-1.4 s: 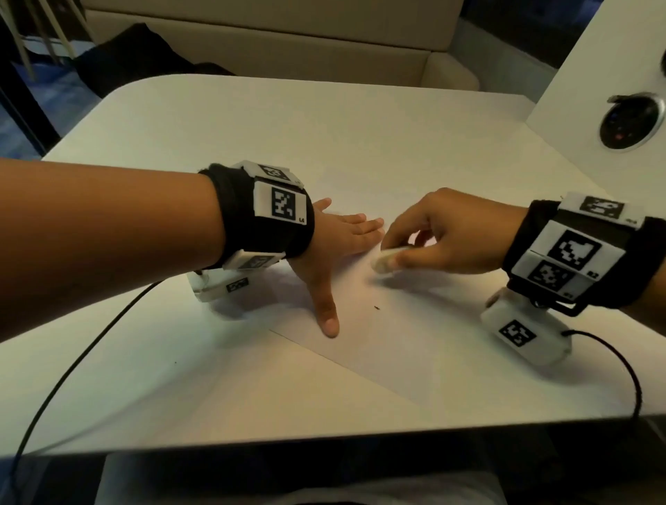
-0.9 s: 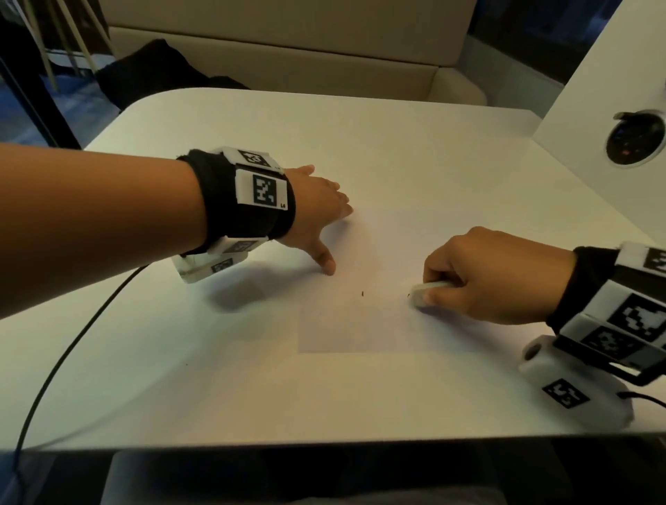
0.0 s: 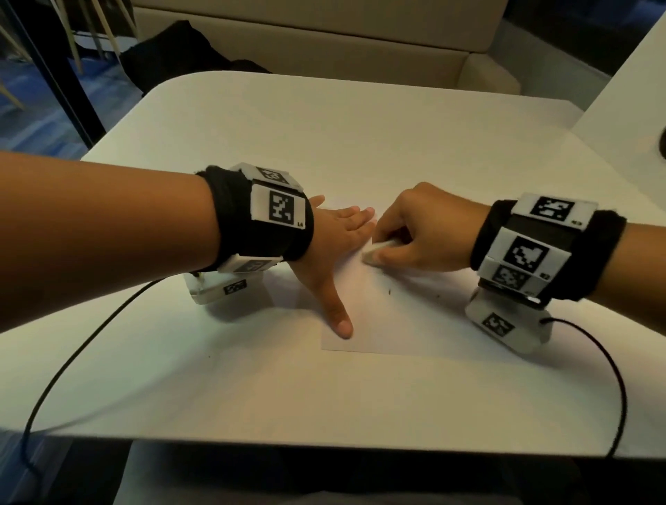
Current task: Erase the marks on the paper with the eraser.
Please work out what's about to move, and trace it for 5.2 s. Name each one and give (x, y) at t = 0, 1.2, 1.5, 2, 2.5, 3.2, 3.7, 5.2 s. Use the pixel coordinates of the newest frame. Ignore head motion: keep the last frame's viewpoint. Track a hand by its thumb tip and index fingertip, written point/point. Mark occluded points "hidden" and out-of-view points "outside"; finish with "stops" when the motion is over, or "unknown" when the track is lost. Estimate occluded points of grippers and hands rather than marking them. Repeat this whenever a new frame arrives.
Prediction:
white eraser: (379, 252) (395, 293) (425, 247) (417, 271) (409, 310) (417, 310) (436, 275) (440, 301)
left hand: (352, 328)/(379, 216) (350, 332)/(375, 214) (381, 333)/(409, 214) (386, 344)/(420, 232) (383, 344)/(417, 231) (385, 347)/(417, 231) (384, 345)/(417, 231) (378, 347)/(417, 233)
right hand: (361, 255)/(379, 259) (373, 299)/(396, 300) (407, 255)/(410, 254) (400, 273)/(423, 281) (392, 309)/(419, 319) (398, 313)/(416, 318) (416, 277)/(431, 285) (422, 310)/(429, 308)

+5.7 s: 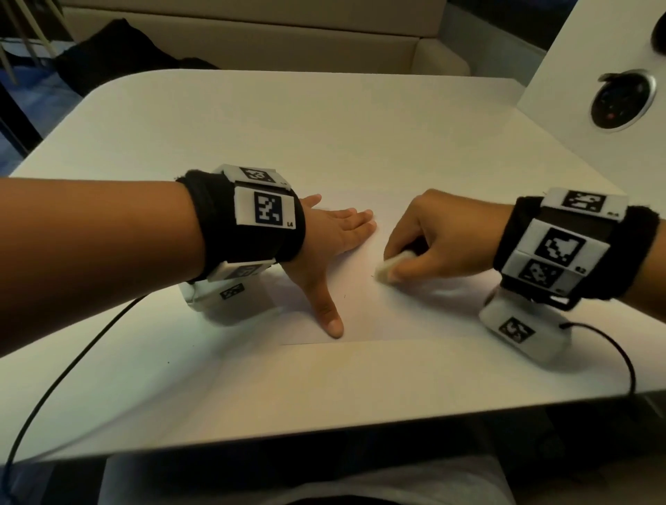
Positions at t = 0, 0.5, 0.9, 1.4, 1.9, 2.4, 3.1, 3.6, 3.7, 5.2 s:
white eraser: (393, 266) (405, 269) (409, 274) (414, 277) (400, 237) (388, 297) (397, 295) (414, 256) (404, 284) (392, 267)
left hand: (341, 331)/(373, 215) (342, 332)/(372, 217) (342, 331)/(372, 216) (336, 333)/(370, 217) (374, 326)/(394, 213) (372, 329)/(389, 218) (369, 329)/(388, 215) (370, 326)/(391, 215) (367, 328)/(390, 216) (364, 320)/(390, 221)
right hand: (374, 275)/(386, 277) (384, 277)/(401, 279) (389, 281)/(411, 288) (397, 287)/(401, 285) (386, 243)/(394, 245) (373, 308)/(383, 308) (379, 308)/(391, 306) (396, 263)/(409, 266) (386, 291)/(402, 293) (372, 276)/(388, 275)

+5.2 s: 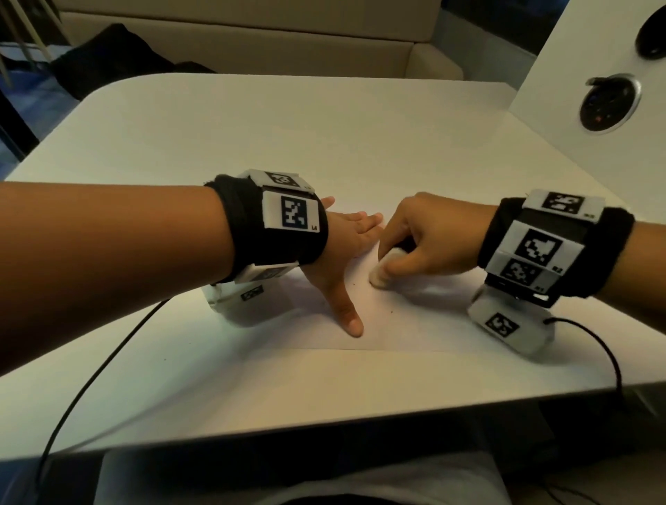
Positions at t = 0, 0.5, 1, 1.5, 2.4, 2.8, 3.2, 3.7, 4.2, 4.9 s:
white eraser: (386, 267) (396, 312) (427, 264) (420, 266) (416, 272) (419, 279) (415, 304) (424, 289) (415, 329) (420, 320)
left hand: (359, 319)/(385, 222) (359, 330)/(380, 218) (391, 337)/(412, 219) (383, 342)/(416, 231) (382, 344)/(416, 232) (380, 345)/(418, 236) stops
right hand: (367, 275)/(383, 274) (374, 322)/(387, 322) (412, 270)/(420, 270) (401, 266)/(430, 275) (396, 276)/(422, 282) (402, 283)/(432, 289) (399, 309)/(421, 316) (407, 294)/(447, 295) (402, 327)/(449, 329) (405, 323)/(451, 321)

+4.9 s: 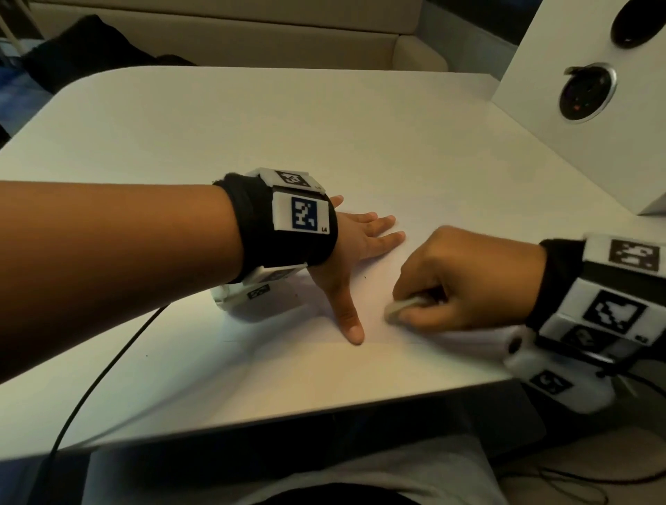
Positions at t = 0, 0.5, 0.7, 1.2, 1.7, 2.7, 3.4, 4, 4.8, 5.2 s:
white eraser: (404, 307) (406, 294) (412, 278) (423, 241) (434, 251) (438, 255) (429, 232) (409, 250) (415, 236) (413, 251)
white sheet of paper: (354, 267) (354, 267) (350, 266) (332, 281) (334, 286) (333, 288) stops
left hand: (362, 334)/(403, 226) (363, 336)/(403, 225) (366, 334)/(393, 223) (357, 322)/(356, 223) (388, 324)/(424, 226) (384, 328)/(421, 227) (380, 324)/(411, 218) (376, 325)/(404, 216) stops
right hand: (389, 311)/(433, 307) (389, 293)/(424, 295) (396, 282)/(412, 289) (405, 243)/(421, 248) (420, 247)/(453, 260) (425, 249)/(467, 259) (416, 232)/(432, 241) (397, 254)/(422, 261) (408, 238)/(423, 249) (397, 253)/(416, 263)

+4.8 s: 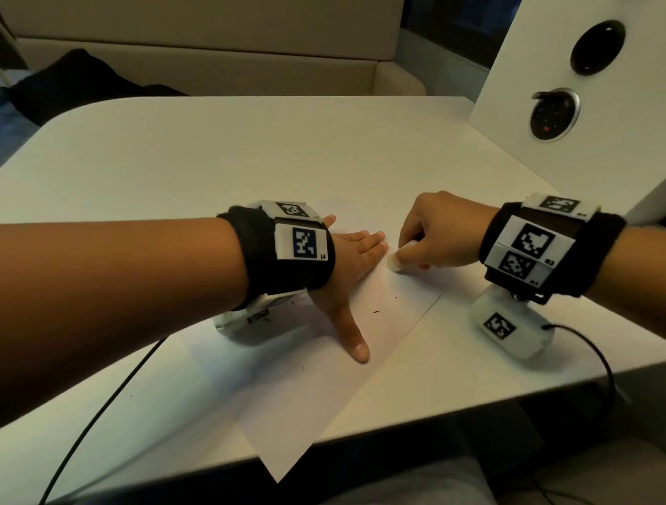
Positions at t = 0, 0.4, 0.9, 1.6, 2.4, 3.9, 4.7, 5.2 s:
white eraser: (400, 257) (399, 272) (394, 291) (390, 248) (370, 294) (391, 276) (380, 290) (382, 258)
white sheet of paper: (317, 314) (317, 313) (310, 310) (305, 271) (305, 278) stops
left hand: (366, 347)/(388, 235) (366, 348)/(386, 235) (360, 349)/(387, 237) (342, 309)/(359, 212) (351, 336)/(377, 234) (349, 337)/(376, 233) (346, 339)/(376, 234) (342, 340)/(372, 232)
right hand: (393, 259)/(409, 270) (383, 275)/(403, 284) (375, 291)/(399, 296) (373, 251)/(391, 258) (354, 302)/(372, 302) (371, 282)/(412, 276) (367, 293)/(389, 292) (366, 264)/(376, 265)

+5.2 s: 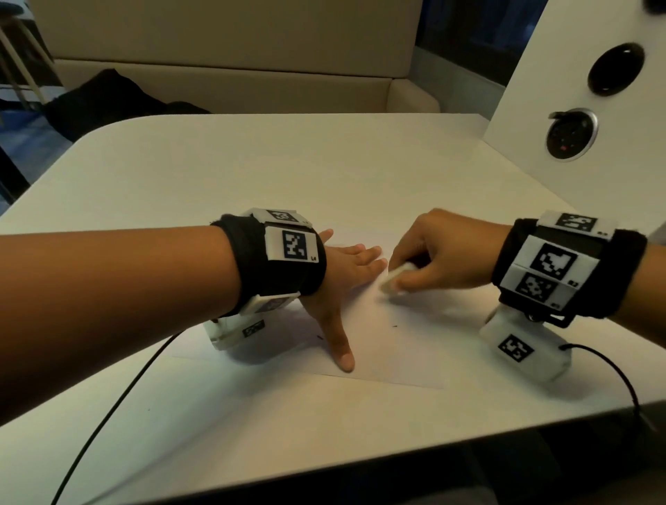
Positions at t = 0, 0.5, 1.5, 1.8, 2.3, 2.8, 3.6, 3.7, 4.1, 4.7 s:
white eraser: (396, 278) (385, 257) (395, 260) (397, 261) (389, 296) (384, 276) (358, 286) (365, 263) (363, 269) (366, 272)
left hand: (355, 360)/(386, 251) (367, 338)/(382, 238) (366, 338)/(378, 237) (365, 339)/(377, 238) (363, 341)/(379, 238) (364, 344)/(382, 241) (341, 342)/(355, 236) stops
right hand: (381, 284)/(390, 285) (371, 265)/(382, 269) (383, 264)/(400, 269) (386, 263)/(400, 268) (375, 304)/(393, 306) (366, 282)/(382, 283) (342, 289)/(358, 291) (349, 267)/(363, 268) (346, 274)/(362, 276) (350, 279)/(369, 279)

